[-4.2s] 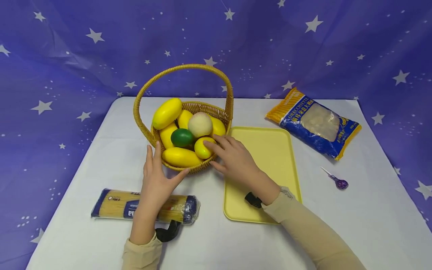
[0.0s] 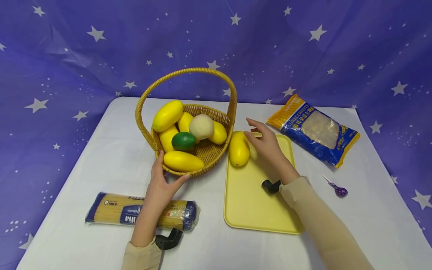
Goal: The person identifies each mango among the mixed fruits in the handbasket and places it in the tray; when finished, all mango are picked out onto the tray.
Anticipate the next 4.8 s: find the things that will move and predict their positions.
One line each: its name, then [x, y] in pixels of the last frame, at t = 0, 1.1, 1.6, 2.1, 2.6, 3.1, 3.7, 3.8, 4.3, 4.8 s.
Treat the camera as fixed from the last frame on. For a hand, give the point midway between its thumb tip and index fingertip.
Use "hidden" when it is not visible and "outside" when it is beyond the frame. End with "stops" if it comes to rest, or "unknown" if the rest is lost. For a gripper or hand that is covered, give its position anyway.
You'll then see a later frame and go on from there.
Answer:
yellow mango: [184, 161] [177, 161] [177, 161] [179, 158] [186, 149] [234, 132] [263, 141] [262, 144] [260, 148] [260, 148]
right hand: [244, 126] [174, 162] [173, 162] [175, 159] [184, 147] [239, 125] [272, 132] [271, 135] [268, 138] [268, 138]

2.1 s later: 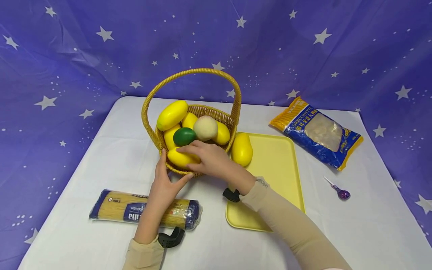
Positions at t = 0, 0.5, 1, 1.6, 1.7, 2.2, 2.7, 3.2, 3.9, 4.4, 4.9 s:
yellow mango: [184, 157] [191, 148] [238, 132] [266, 142] [265, 145] [263, 149] [263, 149] [264, 151] [265, 150] [268, 153] [268, 153]
right hand: [180, 158] [189, 146] [243, 125] [275, 133] [274, 136] [271, 139] [271, 139] [273, 140] [273, 139] [281, 135] [222, 115]

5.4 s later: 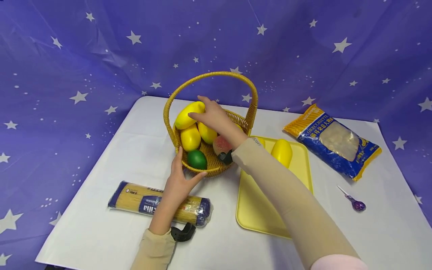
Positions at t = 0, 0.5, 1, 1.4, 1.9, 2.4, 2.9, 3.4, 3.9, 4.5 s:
yellow mango: [190, 115] [188, 117] [188, 118] [189, 119] [189, 120] [211, 121] [273, 132] [311, 158] [305, 157] [296, 157]
right hand: [192, 104] [188, 106] [189, 108] [188, 109] [189, 109] [213, 109] [281, 126] [318, 150] [311, 149] [301, 149]

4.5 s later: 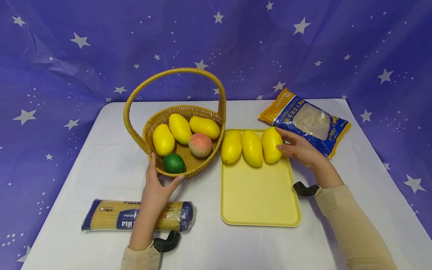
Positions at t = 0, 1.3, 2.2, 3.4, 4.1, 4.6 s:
right hand: [276, 137] [284, 133] [232, 110] [171, 124] stops

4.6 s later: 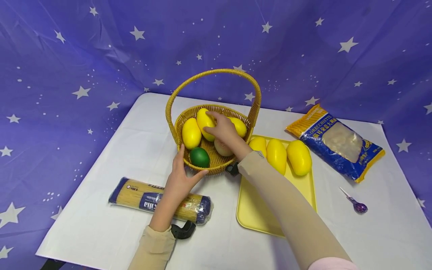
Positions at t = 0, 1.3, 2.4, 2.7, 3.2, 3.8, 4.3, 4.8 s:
yellow mango: [206, 124] [235, 121] [259, 184] [253, 188] stops
right hand: [203, 119] [240, 116] [267, 182] [262, 185] [259, 186] [261, 190] stops

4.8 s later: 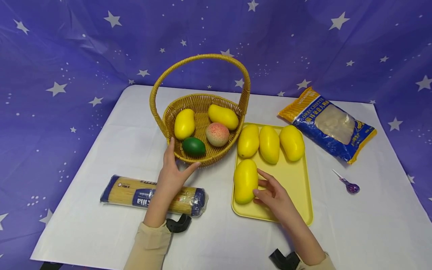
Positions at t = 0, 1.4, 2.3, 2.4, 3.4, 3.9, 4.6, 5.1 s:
yellow mango: [223, 117] [223, 117] [217, 115] [217, 115] [212, 112] [226, 116] [277, 164] [278, 185]
right hand: [255, 180] [241, 107] [216, 113] [216, 114] [213, 110] [230, 111] [281, 158] [280, 176]

